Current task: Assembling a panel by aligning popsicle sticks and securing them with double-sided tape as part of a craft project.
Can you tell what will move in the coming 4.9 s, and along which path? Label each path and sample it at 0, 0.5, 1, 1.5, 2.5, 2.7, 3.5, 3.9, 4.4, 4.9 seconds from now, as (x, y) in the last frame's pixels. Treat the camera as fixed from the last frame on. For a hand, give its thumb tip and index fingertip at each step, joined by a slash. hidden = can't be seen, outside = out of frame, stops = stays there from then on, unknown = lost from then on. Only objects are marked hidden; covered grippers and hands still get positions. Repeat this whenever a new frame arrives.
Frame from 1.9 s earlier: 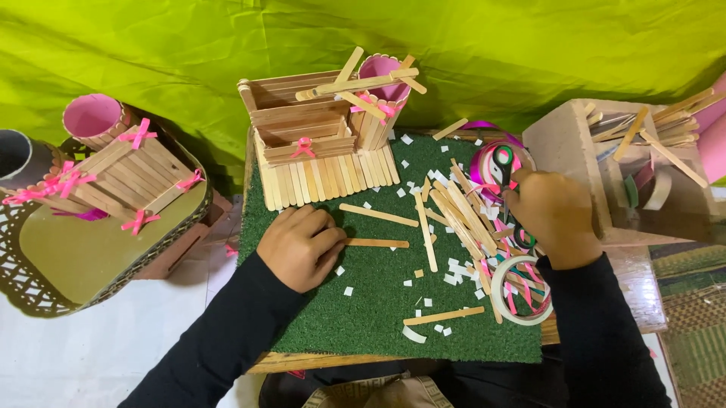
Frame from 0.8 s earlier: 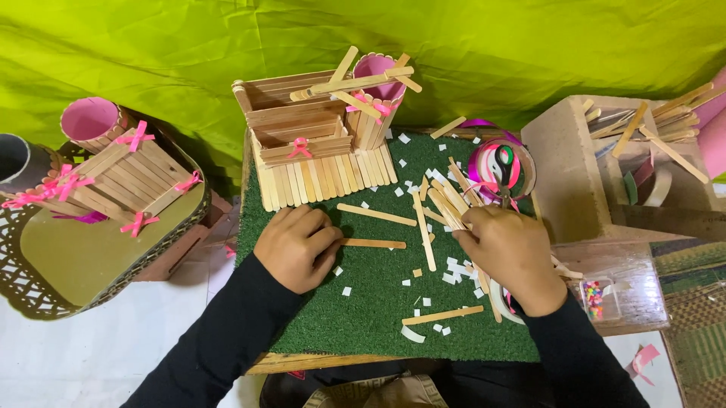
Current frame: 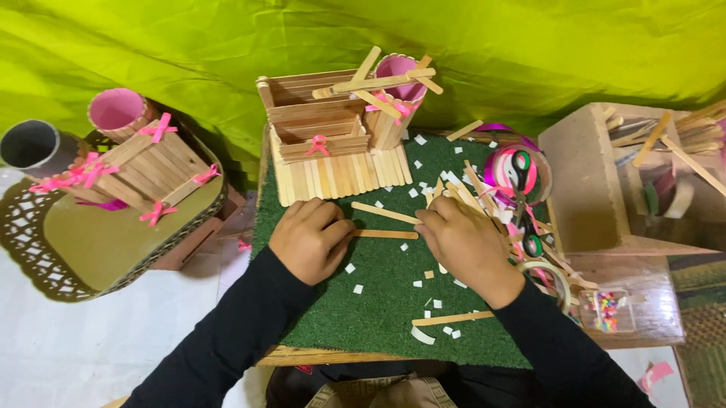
darker wooden popsicle stick: (382, 233) (382, 233) (382, 233) (425, 218) (510, 226) (499, 215) stops
wooden popsicle stick: (388, 214) (388, 244) (373, 275) (371, 273) (342, 251) (347, 251) stops
wooden popsicle stick: hidden hidden hidden hidden hidden hidden (475, 224) (387, 248) (356, 249) (353, 250)
left hand: (352, 227)/(350, 227) (347, 217)/(347, 213) (342, 227)/(346, 222) (386, 304)/(386, 267) (355, 278)/(344, 236) (360, 279)/(348, 238) (360, 280)/(353, 237) (348, 278)/(348, 239) (354, 273)/(347, 237) (356, 273)/(350, 239)
right hand: (424, 223)/(424, 218) (433, 258)/(424, 258) (397, 265)/(387, 261) (448, 249)/(456, 242) (492, 250)/(496, 239) (494, 249)/(497, 243) (490, 240)/(495, 235) (397, 274)/(394, 239) (364, 270)/(363, 241) (360, 271)/(360, 241)

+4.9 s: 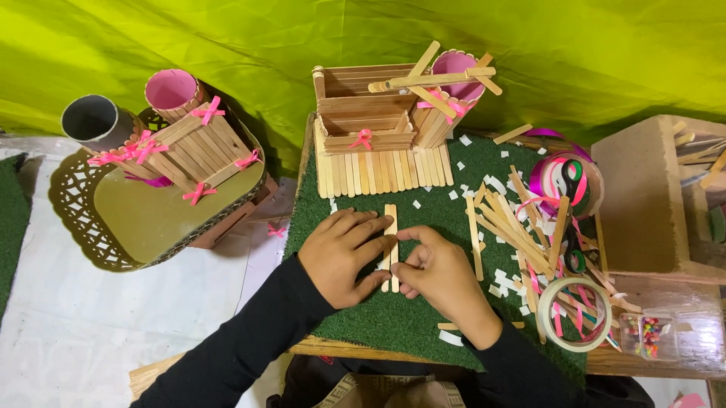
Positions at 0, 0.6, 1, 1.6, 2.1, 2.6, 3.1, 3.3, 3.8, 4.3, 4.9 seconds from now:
wooden popsicle stick: (474, 238) (474, 238) (474, 238) (474, 238) (474, 238) (474, 238) (474, 238) (474, 238) (474, 238) (477, 241) (403, 251)
right hand: (398, 270)/(399, 239) (394, 273)/(398, 240) (481, 236)/(475, 224) (391, 276)/(392, 225) (393, 280)/(392, 217) (390, 282)/(394, 220) (457, 236)/(460, 211) (522, 252)/(525, 241) (517, 249)/(521, 238) (477, 249)/(479, 237) (409, 261)/(412, 219)

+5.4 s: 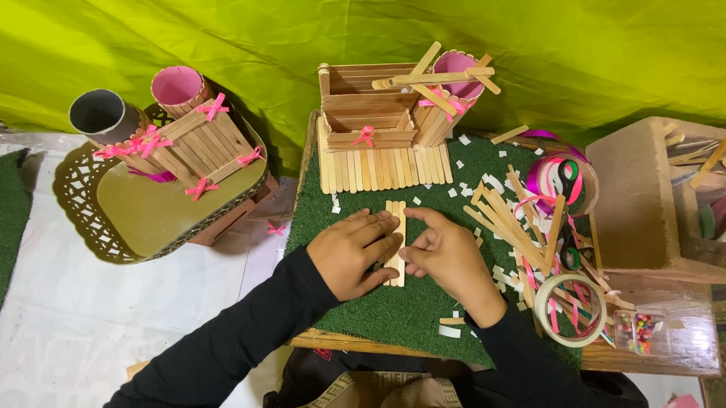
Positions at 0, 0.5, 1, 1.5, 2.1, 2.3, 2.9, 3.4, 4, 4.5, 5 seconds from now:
wooden popsicle stick: hidden hidden (509, 227) (515, 218) (412, 245) stops
wooden popsicle stick: hidden hidden hidden hidden hidden hidden hidden hidden hidden (486, 229) (416, 246)
right hand: (407, 253)/(405, 216) (407, 255)/(409, 213) (515, 242)/(518, 230) (526, 230)/(531, 226) (418, 248)/(419, 220) (416, 247)/(415, 219) (415, 246)/(414, 218) (414, 253)/(413, 222) (504, 235)/(504, 213) (488, 239)/(488, 233) (425, 241)/(421, 223)

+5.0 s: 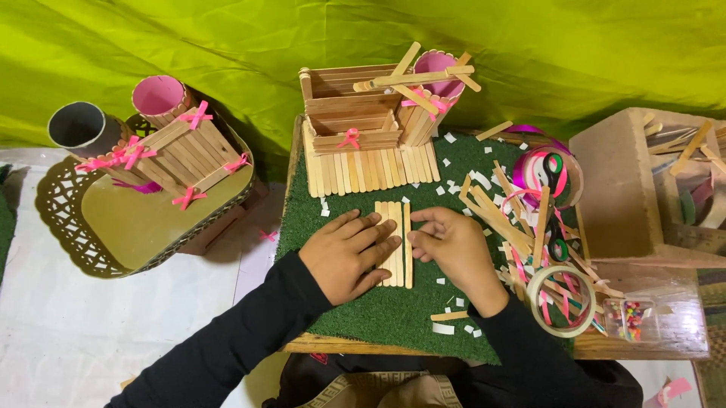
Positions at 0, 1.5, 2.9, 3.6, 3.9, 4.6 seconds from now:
wooden popsicle stick: hidden hidden (471, 192) (442, 235) (414, 239) (415, 239)
right hand: (416, 239)/(412, 221) (459, 217)/(459, 207) (489, 199)/(475, 196) (449, 234)/(446, 204) (421, 240)/(419, 217) (419, 240)/(416, 219)

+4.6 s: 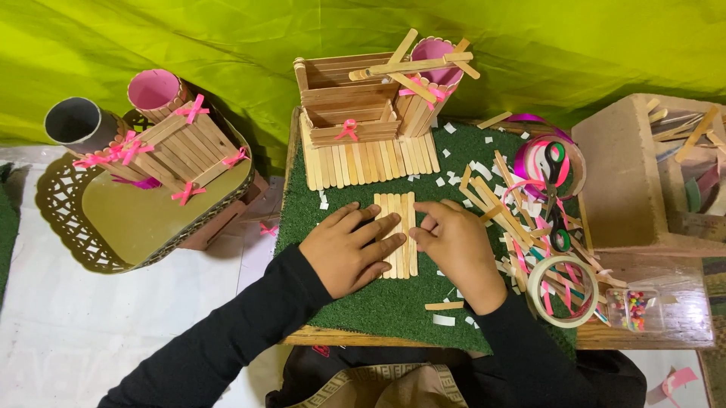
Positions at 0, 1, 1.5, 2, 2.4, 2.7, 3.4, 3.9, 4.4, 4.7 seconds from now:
darker wooden popsicle stick: (544, 215) (544, 215) (469, 236) (465, 235) (467, 232) (456, 222) (423, 236) stops
left hand: (394, 265)/(403, 233) (391, 262)/(406, 227) (364, 228)/(391, 204) (387, 251)/(381, 236) stops
right hand: (418, 235)/(415, 214) (451, 217)/(447, 205) (495, 224)/(480, 211) (485, 234)/(476, 230) (486, 228)/(477, 226) (462, 231)/(456, 209) (430, 243)/(425, 224) (431, 243)/(427, 224) (508, 215)/(505, 213) (501, 209)/(503, 211)

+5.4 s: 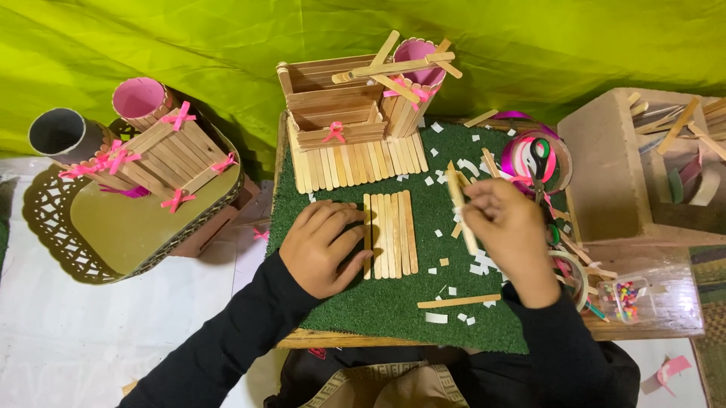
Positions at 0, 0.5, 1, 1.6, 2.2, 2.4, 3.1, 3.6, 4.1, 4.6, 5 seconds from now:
pale popsicle stick: (462, 213) (418, 230) (417, 231) (485, 199) (484, 188) (484, 188) hidden hidden hidden hidden hidden
wooden popsicle stick: hidden hidden hidden hidden hidden hidden (493, 201) (461, 212) (421, 228) stops
right hand: (470, 211)/(469, 189) (428, 232)/(421, 206) (427, 233)/(417, 207) (497, 219)/(495, 215) (505, 217)/(508, 218) (504, 219)/(510, 214) (504, 223)/(507, 213) (467, 228)/(462, 206) (429, 241)/(425, 221) stops

